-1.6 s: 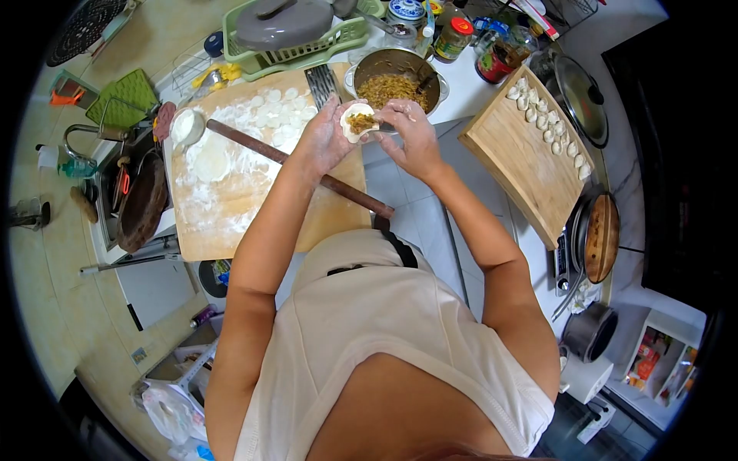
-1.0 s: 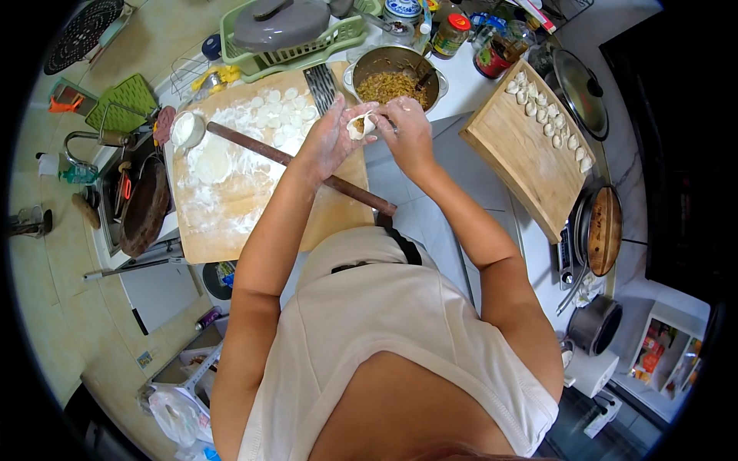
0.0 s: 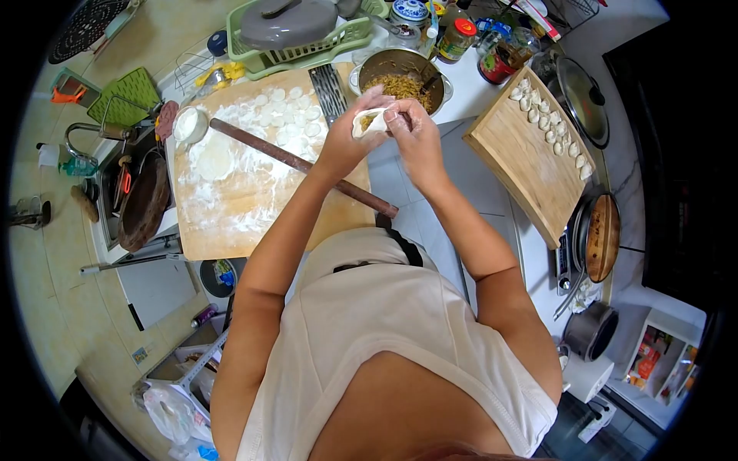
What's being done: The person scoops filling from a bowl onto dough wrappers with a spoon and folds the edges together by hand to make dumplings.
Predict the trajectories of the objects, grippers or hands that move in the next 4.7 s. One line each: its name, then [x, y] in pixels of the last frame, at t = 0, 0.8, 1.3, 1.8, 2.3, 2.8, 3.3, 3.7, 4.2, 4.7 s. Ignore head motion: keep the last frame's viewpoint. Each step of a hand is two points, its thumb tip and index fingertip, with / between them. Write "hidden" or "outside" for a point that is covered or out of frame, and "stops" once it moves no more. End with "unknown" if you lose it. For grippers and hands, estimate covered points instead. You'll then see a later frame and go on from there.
dumpling (dough wrapper with filling): [369, 122] [368, 125] [364, 128] [364, 133] [350, 133] [338, 133] [305, 160] [270, 149] [275, 170] [509, 125]
left hand: [390, 133]/[379, 90] [364, 112]/[374, 99] [344, 102]/[381, 87] [371, 124]/[389, 89] [396, 151]/[415, 116] [300, 103]/[339, 92] [280, 138]/[310, 127] [229, 195]/[245, 188] [208, 172]/[214, 174] [220, 158]/[214, 163]
right hand: [388, 113]/[387, 115] [383, 124]/[380, 115] [363, 138]/[371, 93] [368, 138]/[368, 108] [367, 159]/[365, 141] [349, 136]/[344, 113] [311, 157]/[309, 150] [274, 145]/[278, 144] [282, 165]/[286, 164] [513, 123]/[517, 125]

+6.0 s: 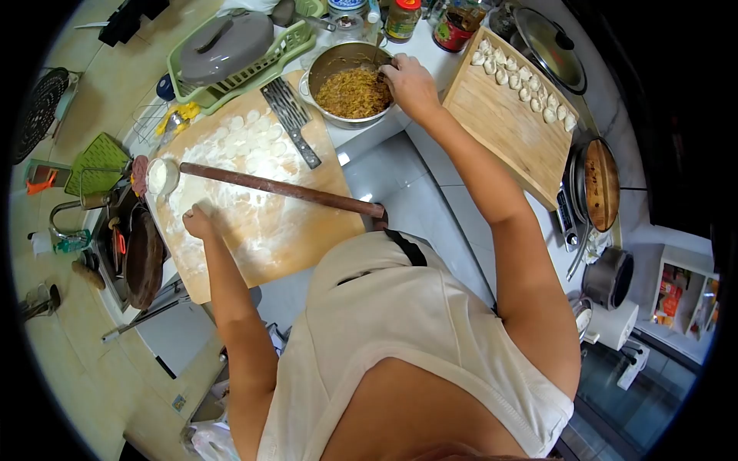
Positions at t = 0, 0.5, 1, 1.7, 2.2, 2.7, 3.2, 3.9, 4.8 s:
dumpling (round dough wrapper): hidden [195, 197] [238, 167] [254, 170] [262, 165] [283, 140] [317, 113] [303, 108] [302, 110]
dark filling spoon: [382, 73] [377, 77] [367, 106] [368, 100] [365, 111] [367, 97] [349, 110] [341, 108] [382, 105]
left hand: [194, 204]/[195, 208] [189, 198]/[191, 187] [230, 166]/[229, 148] [238, 163]/[244, 149] [244, 157]/[252, 143] [266, 130]/[280, 121] [281, 100]/[318, 89] [269, 98]/[303, 89] [265, 103]/[296, 93]
right hand: [390, 76]/[387, 69] [385, 70]/[387, 72] [380, 106]/[382, 109] [372, 96]/[373, 97] [376, 105]/[376, 108] [389, 102]/[385, 102] [379, 115]/[375, 115] [388, 124]/[371, 110] [390, 103]/[386, 95]

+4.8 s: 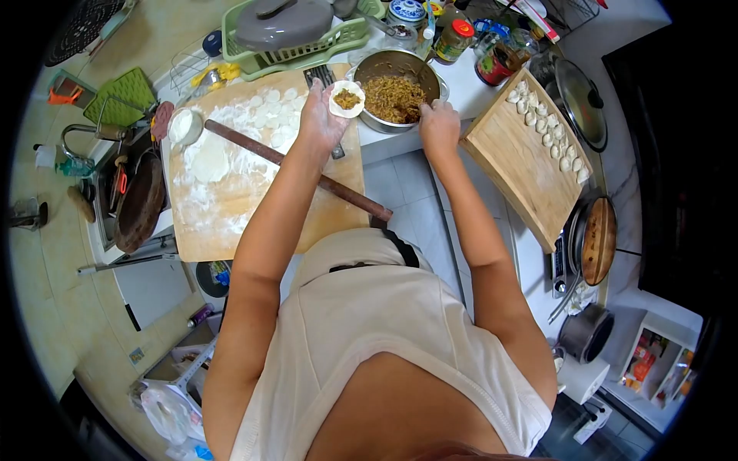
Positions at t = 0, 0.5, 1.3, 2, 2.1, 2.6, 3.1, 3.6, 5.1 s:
dumpling (round dough wrapper): [346, 99] [366, 104] [372, 111] [370, 120] [370, 120] [371, 125] [370, 128] [365, 125] [363, 151]
left hand: [314, 82]/[344, 82] [335, 81]/[368, 82] [360, 99]/[373, 97] [360, 104]/[376, 105] [355, 101]/[380, 98] [392, 136]/[374, 83] [378, 139]/[369, 108] [382, 127]/[384, 102] [362, 145]/[389, 114]
right hand: [426, 116]/[425, 108] [378, 131]/[375, 120] [387, 114]/[392, 112] [382, 116]/[385, 111] [384, 116]/[388, 112] [386, 121]/[385, 120] [393, 117]/[394, 117] [382, 125]/[382, 123] [364, 156]/[362, 130]

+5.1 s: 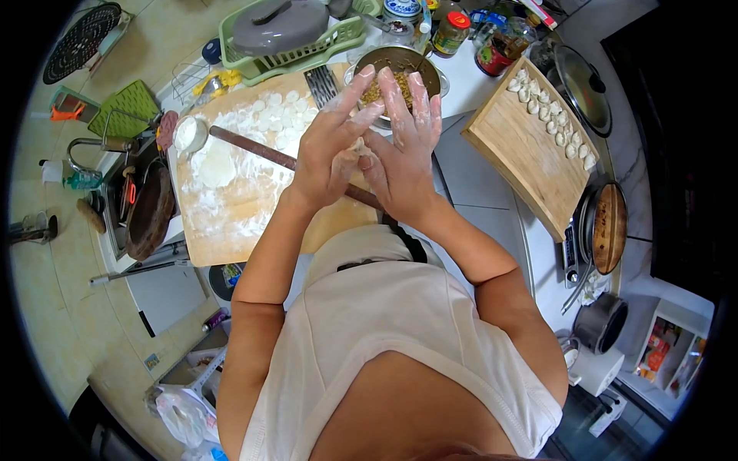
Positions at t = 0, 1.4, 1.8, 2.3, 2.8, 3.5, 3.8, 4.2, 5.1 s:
dumpling (round dough wrapper): [360, 146] [301, 135] [288, 151] [292, 145] [372, 98] [584, 163] stops
left hand: [357, 140]/[383, 108] [274, 125]/[304, 107] [255, 159]/[278, 146] [209, 204]/[217, 197] [210, 154]/[205, 164] [210, 150]/[208, 154] [214, 152]/[212, 157] [214, 156]/[211, 159] [211, 152]/[215, 138]
right hand: [361, 151]/[359, 126] [311, 145]/[305, 130] [296, 146]/[293, 139] [294, 140]/[296, 138] [384, 94]/[390, 93] [591, 163]/[590, 166] [583, 162]/[585, 167] [582, 166]/[586, 172] [423, 112]/[427, 110]

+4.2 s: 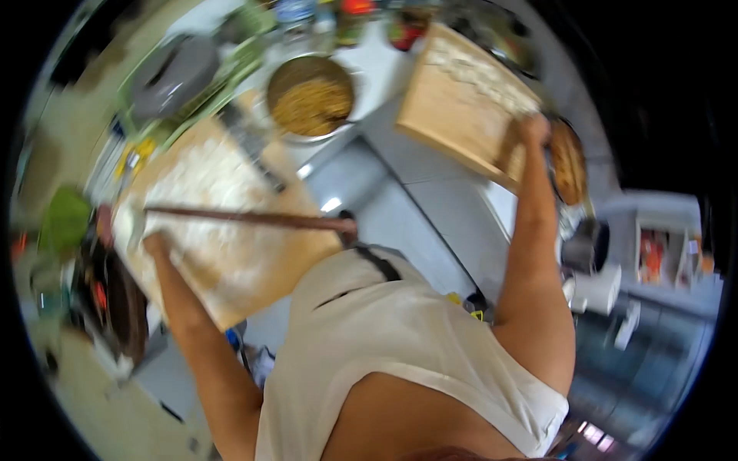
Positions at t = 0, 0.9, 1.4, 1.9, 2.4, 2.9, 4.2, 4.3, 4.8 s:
dumpling (round dough wrapper): hidden [166, 238] [222, 199] [241, 165] [261, 131] [249, 143] [267, 112] [270, 110] [271, 106]
dark filling spoon: [344, 121] [334, 120] [323, 118] [320, 119] [323, 102] [319, 121] [307, 109] [303, 113] [311, 112]
left hand: [160, 229]/[158, 234] [154, 241]/[152, 225] [205, 200]/[215, 182] [223, 161]/[234, 147] [237, 126]/[254, 115] [227, 139]/[242, 126] [237, 103]/[265, 90] [241, 102]/[270, 88] [248, 104]/[265, 87]
right hand: [525, 116]/[530, 121] [348, 120]/[351, 116] [329, 117]/[332, 119] [336, 112]/[338, 118] [345, 103]/[345, 106] [329, 110]/[333, 112] [345, 126]/[336, 113] [337, 128]/[328, 117] [339, 135]/[334, 120]

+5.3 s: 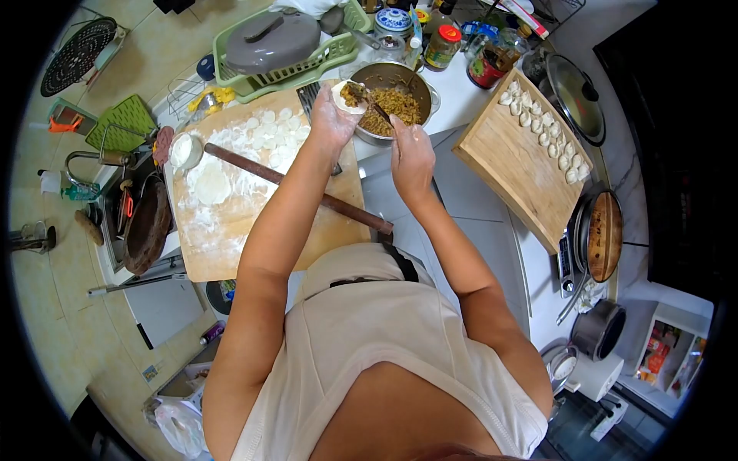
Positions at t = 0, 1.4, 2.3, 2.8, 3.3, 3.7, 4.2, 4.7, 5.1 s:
dumpling (round dough wrapper): [351, 97] [368, 119] [370, 124] [371, 129] [407, 132] [470, 168] [553, 205] [582, 241] [593, 252]
left hand: [328, 85]/[351, 78] [350, 97]/[375, 98] [355, 103]/[379, 105] [345, 97]/[379, 103] [408, 144]/[410, 99] [484, 171]/[484, 146] [565, 182]/[572, 164] [601, 233]/[601, 202] [607, 262]/[611, 236]
right hand: [396, 137]/[394, 119] [386, 128]/[388, 117] [387, 131]/[391, 124] [386, 126]/[389, 114] [425, 128]/[431, 121] [486, 173]/[491, 168] [547, 223]/[564, 191] [578, 243]/[590, 220] [583, 252]/[593, 234]

